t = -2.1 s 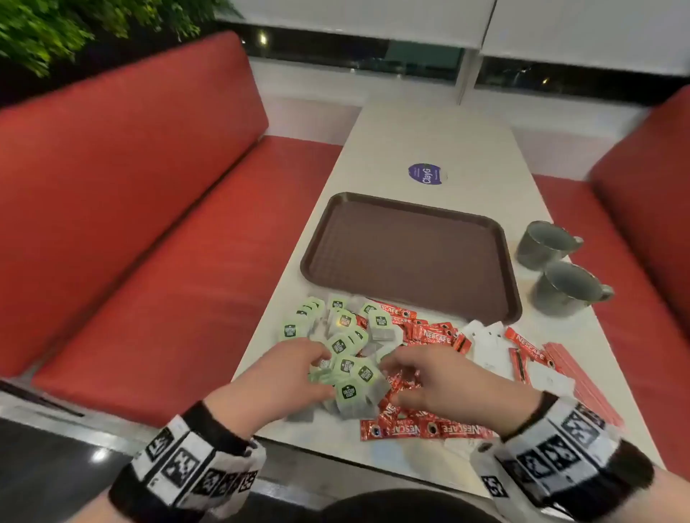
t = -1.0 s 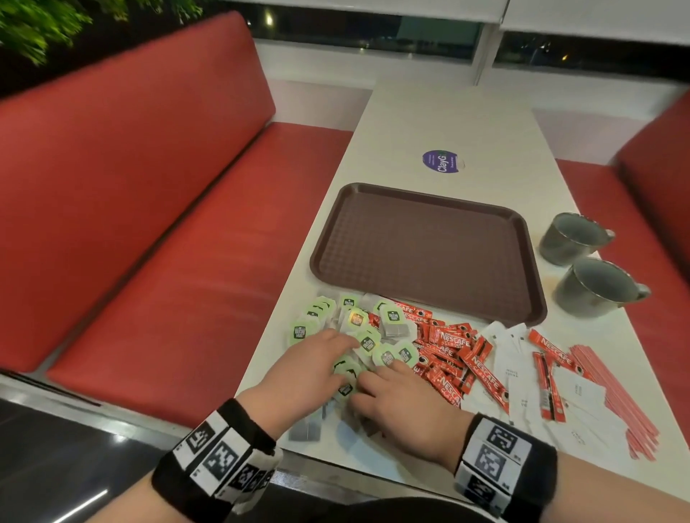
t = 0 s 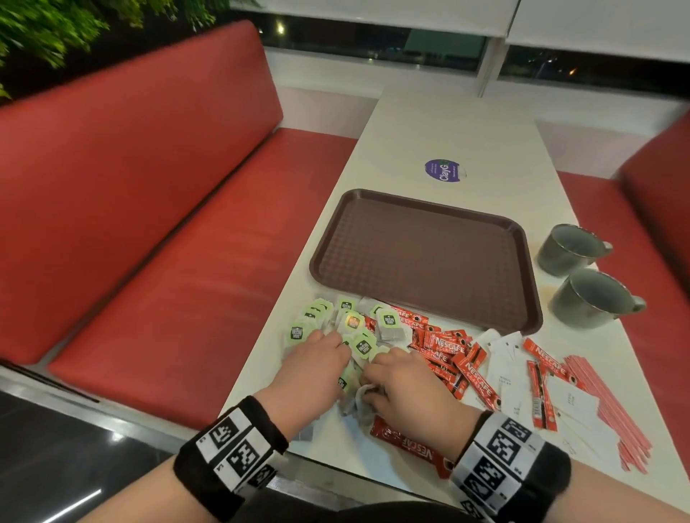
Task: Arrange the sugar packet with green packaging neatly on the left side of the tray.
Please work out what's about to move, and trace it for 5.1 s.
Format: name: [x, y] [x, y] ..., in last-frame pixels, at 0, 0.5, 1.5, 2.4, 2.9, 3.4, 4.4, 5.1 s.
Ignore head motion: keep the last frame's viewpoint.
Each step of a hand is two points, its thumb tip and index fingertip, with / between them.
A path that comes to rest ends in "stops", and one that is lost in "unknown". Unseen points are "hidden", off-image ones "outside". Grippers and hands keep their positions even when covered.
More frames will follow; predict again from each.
green-tagged packet: hidden [423, 383] [372, 236] [361, 191] [362, 188] stops
green-tagged packet: hidden [378, 354] [335, 262] [312, 260] [315, 243] [340, 219] [360, 196] [359, 191]
green-tagged packet: hidden hidden hidden [295, 263] [298, 247] [311, 240] [281, 262] [314, 243]
left hand: [342, 378]/[344, 360] [396, 353]/[393, 352] [344, 264]/[351, 252] [314, 262]/[313, 253] [314, 246]/[316, 237] [318, 230]/[321, 226] [285, 254]/[291, 249] [318, 241]/[324, 233]
right hand: [365, 387]/[364, 381] [410, 385]/[412, 384] [380, 237]/[382, 236] [370, 188]/[369, 186] [349, 188]/[348, 190] [343, 221]/[348, 219] [369, 186]/[369, 190] [319, 235]/[319, 236]

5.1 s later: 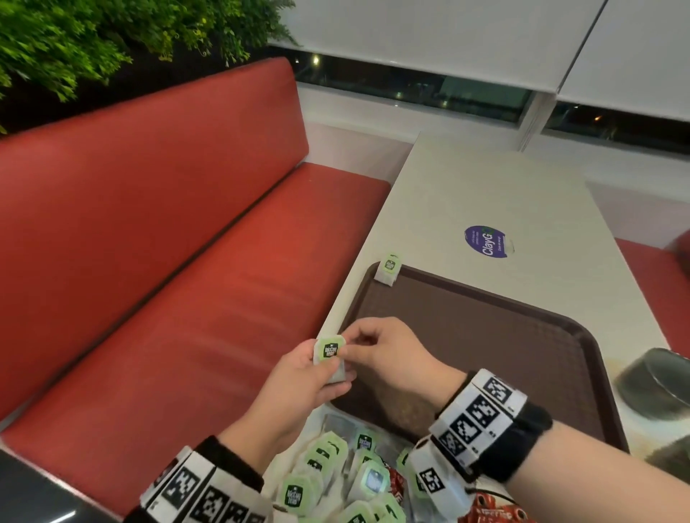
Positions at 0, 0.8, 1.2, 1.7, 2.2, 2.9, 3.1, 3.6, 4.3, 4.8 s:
green-tagged packet: [330, 357] [383, 276] stops
green-tagged packet: hidden hidden [291, 506] [291, 506] [295, 508] [346, 461] [364, 434] [379, 363] [376, 281] [379, 279]
green-tagged packet: hidden hidden hidden hidden hidden hidden hidden [335, 382] [295, 390] [309, 381]
left hand: [336, 357]/[345, 345] [257, 400]/[256, 392] [260, 407]/[262, 399] [292, 510]/[286, 468] [298, 505]/[288, 494] [346, 457]/[341, 448] [369, 434]/[354, 415] [336, 390]/[336, 379] [293, 395]/[298, 393] [303, 388]/[313, 381]
right hand: [338, 351]/[338, 351] [391, 274]/[391, 271] [396, 267]/[394, 270] outside outside outside/[414, 518] [373, 443]/[385, 452] [388, 367]/[393, 377] [384, 279]/[384, 278] [390, 283]/[387, 280]

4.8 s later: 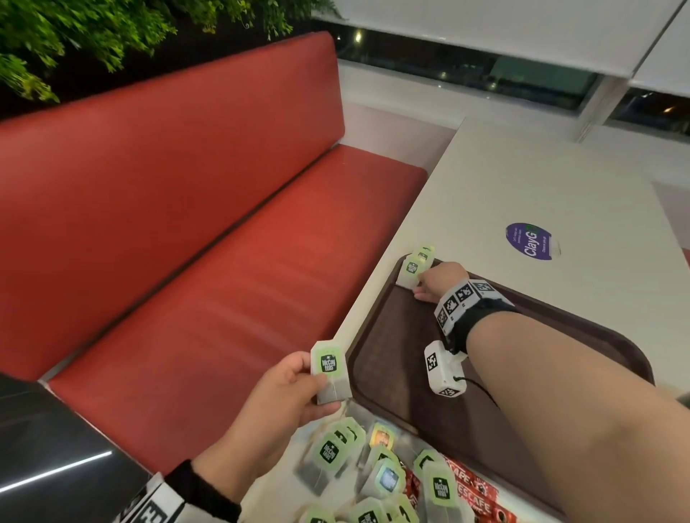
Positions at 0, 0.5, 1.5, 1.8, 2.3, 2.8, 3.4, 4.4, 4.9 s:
green-tagged packet: [331, 371] [356, 361] [409, 280] stops
green-tagged packet: hidden [334, 344] [309, 350] [323, 347] [370, 325] [401, 289] [399, 290] [402, 281] [402, 281]
left hand: [325, 377]/[335, 372] [344, 359]/[345, 351] [308, 353]/[312, 351] [321, 349]/[328, 349] [352, 347]/[348, 332] [312, 362]/[309, 356] [309, 365]/[306, 359] [322, 477]/[327, 424] [334, 472]/[327, 444]
right hand: [421, 277]/[418, 274] [356, 367]/[365, 374] [409, 286]/[414, 283] [414, 281]/[421, 279] [381, 331]/[386, 337] [408, 295]/[406, 289] [409, 290]/[409, 283] [505, 395]/[504, 398] outside

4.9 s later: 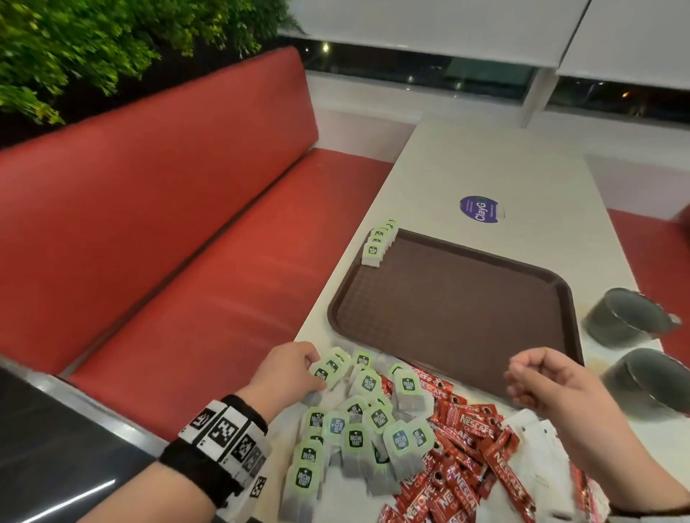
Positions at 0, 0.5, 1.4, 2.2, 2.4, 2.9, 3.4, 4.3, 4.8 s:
green-tagged packet: hidden hidden [386, 325] [364, 254] [366, 255] [368, 253] [365, 241] stops
green-tagged packet: hidden hidden [345, 325] [301, 282] [301, 281] [309, 285] [321, 271] [360, 255] [357, 238]
green-tagged packet: [320, 375] [310, 375] [339, 337] [298, 317] [299, 318] [304, 320] [314, 302] [308, 306] [319, 302]
left hand: [326, 382]/[319, 364] [319, 368]/[311, 362] [344, 328]/[347, 325] [303, 316]/[309, 313] [304, 315]/[310, 313] [306, 323]/[314, 314] [317, 304]/[324, 295] [308, 311]/[308, 304] [314, 302]/[317, 299]
right hand: [500, 361]/[506, 370] [513, 423]/[511, 428] [390, 335]/[400, 350] [371, 263]/[374, 260] [375, 263]/[375, 258] [376, 264]/[382, 255] [335, 301]/[338, 305] [372, 270]/[376, 263] [348, 276]/[352, 282]

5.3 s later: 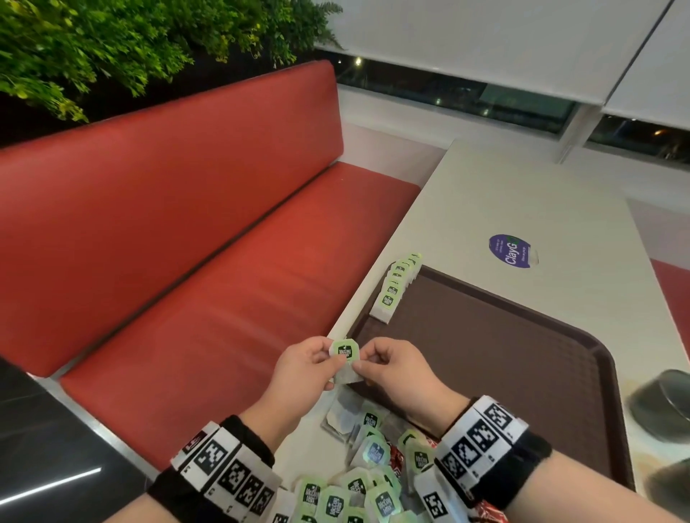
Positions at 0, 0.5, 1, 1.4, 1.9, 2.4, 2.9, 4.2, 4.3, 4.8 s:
green-tagged packet: [346, 360] [383, 311] [382, 311] [381, 308] [383, 306] [383, 306] [383, 306] [383, 306] hidden hidden
green-tagged packet: hidden hidden hidden hidden hidden hidden [408, 431] [379, 322] stops
green-tagged packet: hidden hidden hidden hidden hidden hidden [370, 435] [334, 366] stops
left hand: [341, 356]/[347, 355] [328, 358]/[327, 352] [322, 358]/[321, 352] [316, 361]/[314, 354] [307, 387]/[304, 380] [298, 394]/[297, 385] [375, 430]/[378, 416] [331, 371]/[328, 325] [325, 369]/[320, 326] [326, 370]/[323, 329]
right hand: [351, 363]/[356, 367] [390, 321]/[392, 318] [379, 327]/[390, 315] [384, 318]/[390, 312] [328, 425]/[342, 410] [341, 409]/[355, 416] [402, 422]/[401, 426] [386, 328]/[389, 324] [383, 324]/[385, 317] [383, 320]/[390, 314]

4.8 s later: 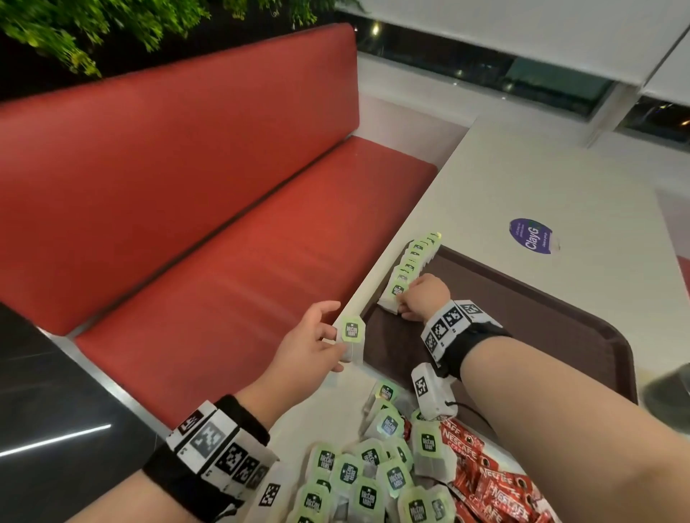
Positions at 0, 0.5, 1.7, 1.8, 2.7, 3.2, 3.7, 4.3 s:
green-tagged packet: [350, 338] [371, 336] [387, 306] [386, 308] [388, 315] stops
bunch of green-tagged packets: [315, 487] [315, 487] [315, 487] [315, 487] [308, 498] [312, 497] [308, 481] [363, 437]
left hand: [345, 343]/[342, 302] [362, 338]/[359, 299] [323, 351]/[326, 341] [319, 350]/[322, 338] outside/[314, 454] outside [323, 501]/[316, 493] [367, 455]/[377, 446]
right hand: [400, 298]/[408, 292] [367, 343]/[371, 341] [391, 306]/[402, 307] [395, 299]/[405, 302] [422, 517]/[422, 496] outside outside [390, 466]/[399, 458]

